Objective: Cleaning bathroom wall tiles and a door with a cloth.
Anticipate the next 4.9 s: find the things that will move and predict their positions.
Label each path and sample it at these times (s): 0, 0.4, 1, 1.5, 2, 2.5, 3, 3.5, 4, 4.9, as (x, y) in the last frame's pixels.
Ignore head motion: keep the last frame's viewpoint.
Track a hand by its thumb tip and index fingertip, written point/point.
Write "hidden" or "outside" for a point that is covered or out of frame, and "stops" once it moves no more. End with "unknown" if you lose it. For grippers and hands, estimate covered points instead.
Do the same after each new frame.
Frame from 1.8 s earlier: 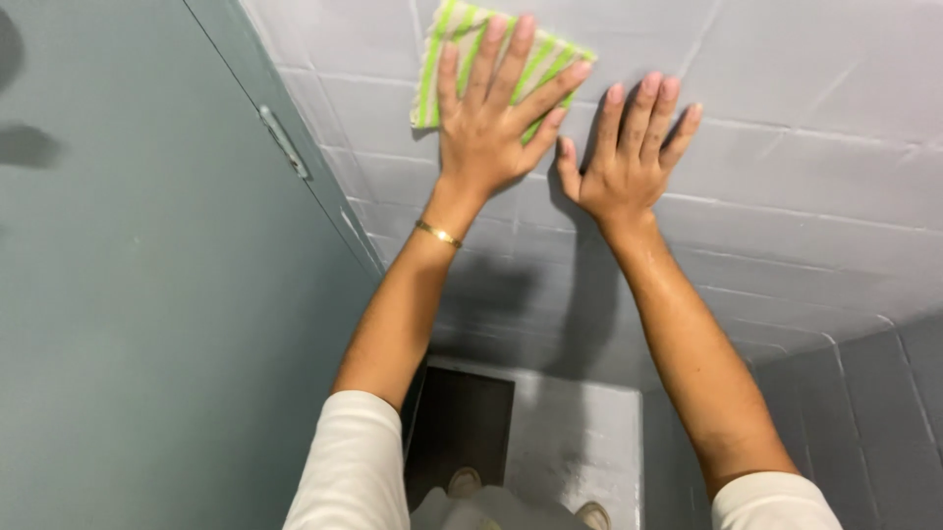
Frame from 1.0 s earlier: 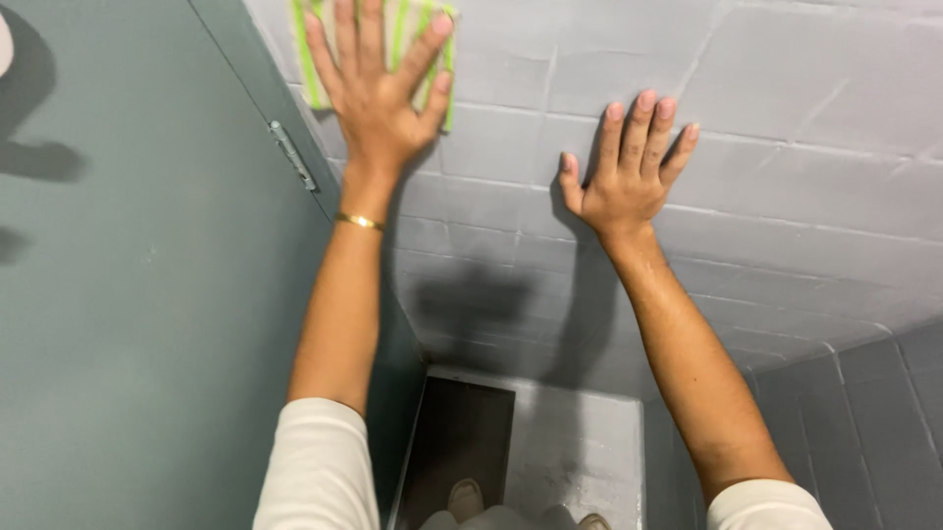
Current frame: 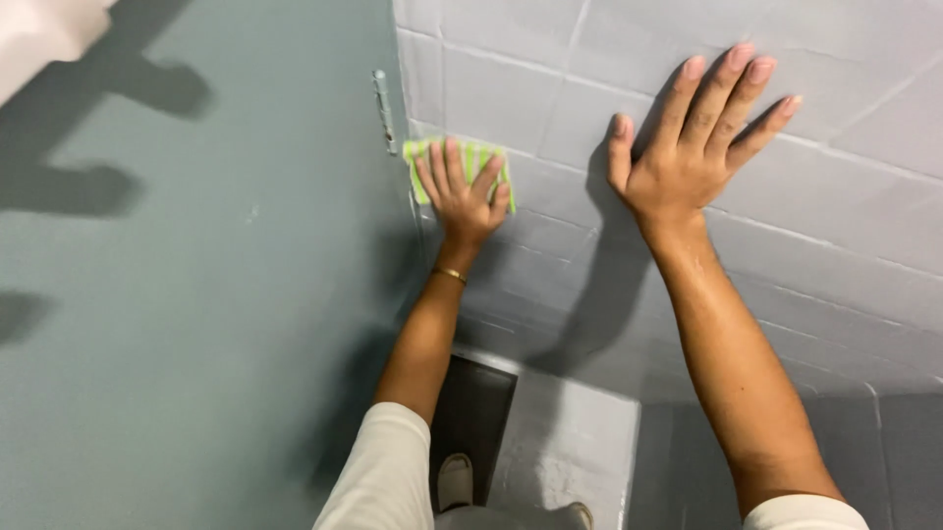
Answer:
green and white striped cloth: (458, 174) (448, 209) (513, 93) (649, 40) (645, 117) (649, 97) (751, 38) (778, 51) (685, 128) (917, 71)
left hand: (506, 178)/(500, 151) (491, 210)/(480, 185) (582, 114)/(592, 69) (722, 69)/(760, 19) (703, 145)/(738, 115) (707, 125)/(744, 91) (816, 83)/(878, 35) (852, 102)/(889, 63) (733, 168)/(771, 136) (928, 112)/outside
right hand: (622, 105)/(690, 64) (588, 123)/(646, 81) (587, 119)/(631, 67) (743, 91)/(826, 31) (728, 126)/(811, 61) (723, 131)/(794, 68) (802, 110)/(870, 34) (797, 122)/(866, 49) (724, 168)/(742, 119) (831, 177)/(911, 132)

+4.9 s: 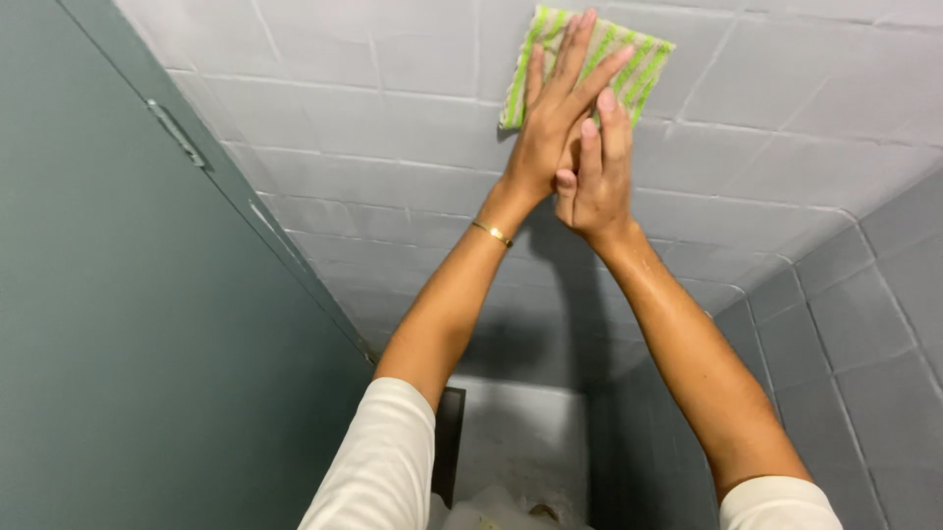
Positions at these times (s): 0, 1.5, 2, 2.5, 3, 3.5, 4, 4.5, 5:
green and white striped cloth: (586, 74) (559, 105) (649, 106) (555, 147) (640, 172) (589, 152) (660, 179) (652, 106) (742, 162)
left hand: (609, 103)/(630, 55) (516, 88)/(525, 32) (488, 82)/(494, 40) (491, 102)/(485, 56) (440, 95)/(428, 50) (447, 101)/(436, 55) (428, 99)/(415, 53) (569, 97)/(583, 50) (575, 118)/(593, 81)
right hand: (560, 168)/(584, 123) (503, 125)/(507, 84) (586, 126)/(606, 84) (500, 164)/(509, 131) (580, 186)/(604, 155) (526, 171)/(545, 134) (616, 188)/(627, 159) (598, 134)/(614, 88) (703, 166)/(726, 141)

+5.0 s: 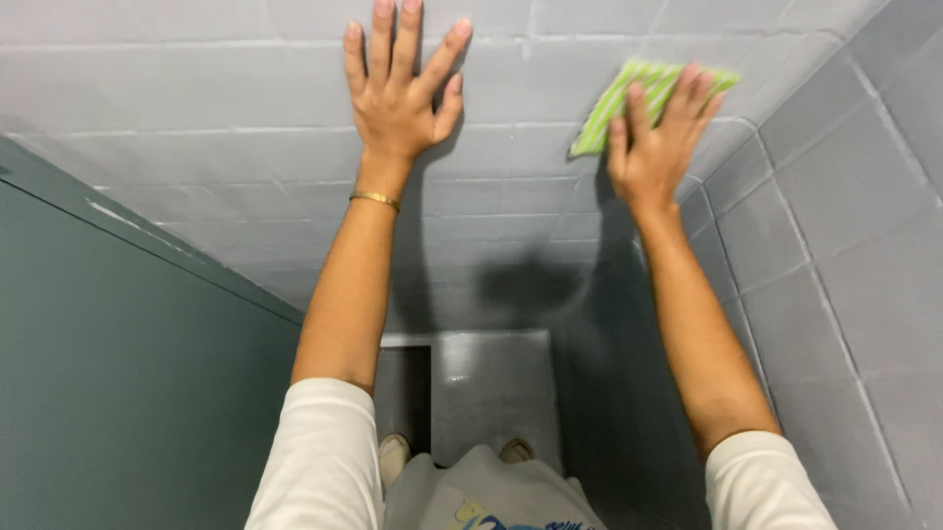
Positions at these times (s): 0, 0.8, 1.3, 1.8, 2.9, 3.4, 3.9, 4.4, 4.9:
green and white striped cloth: (648, 103) (599, 161) (512, 151) (520, 130) (323, 170) (286, 191) (238, 244) (140, 394) (152, 511)
left hand: (459, 68)/(467, 22) (463, 84)/(465, 41) (460, 96)/(468, 60) (406, 140)/(426, 95) (277, 259)/(273, 230) (270, 313)/(268, 295) (207, 356)/(207, 340) (204, 385)/(189, 378) (152, 512)/(133, 503)
right hand: (612, 110)/(629, 81) (551, 174)/(570, 144) (466, 161)/(471, 127) (477, 145)/(493, 110) (296, 202)/(262, 174) (271, 225)/(227, 205) (237, 272)/(213, 264) (167, 389)/(146, 385) (140, 508)/(117, 498)

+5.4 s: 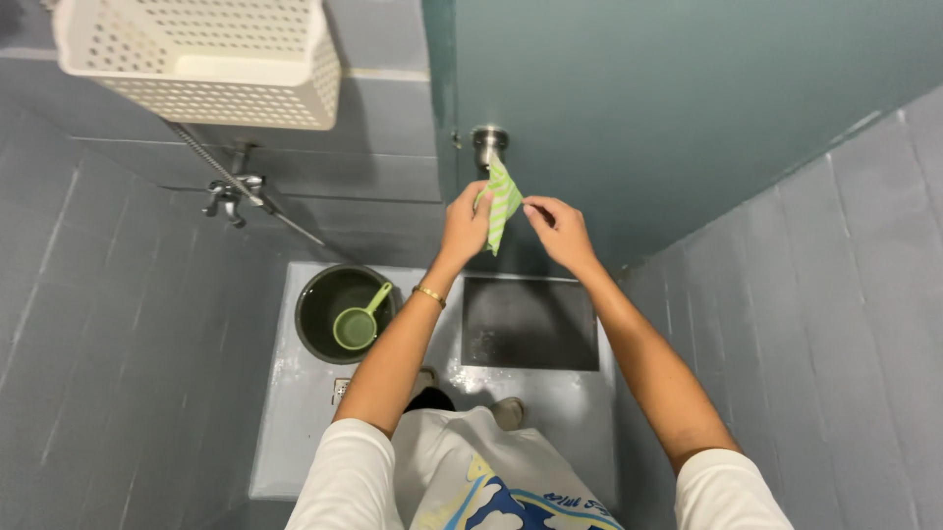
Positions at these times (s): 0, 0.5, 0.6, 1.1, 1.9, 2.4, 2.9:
green and white striped cloth: (501, 203) (475, 207) (474, 204) (441, 176) (452, 195) (437, 190) (401, 175)
gray-green door with metal knob: (648, 96) (648, 96) (648, 96) (631, 90) (624, 103) (612, 95) (590, 62)
left hand: (487, 199)/(490, 187) (464, 203)/(465, 194) (465, 200)/(467, 191) (431, 171)/(436, 161) (443, 191)/(446, 181) (420, 189)/(425, 179) (389, 171)/(392, 162)
right hand: (530, 212)/(527, 203) (516, 205)/(522, 202) (512, 197)/(528, 194) (490, 172)/(522, 163) (487, 197)/(518, 202) (466, 257)/(471, 257) (438, 253)/(452, 251)

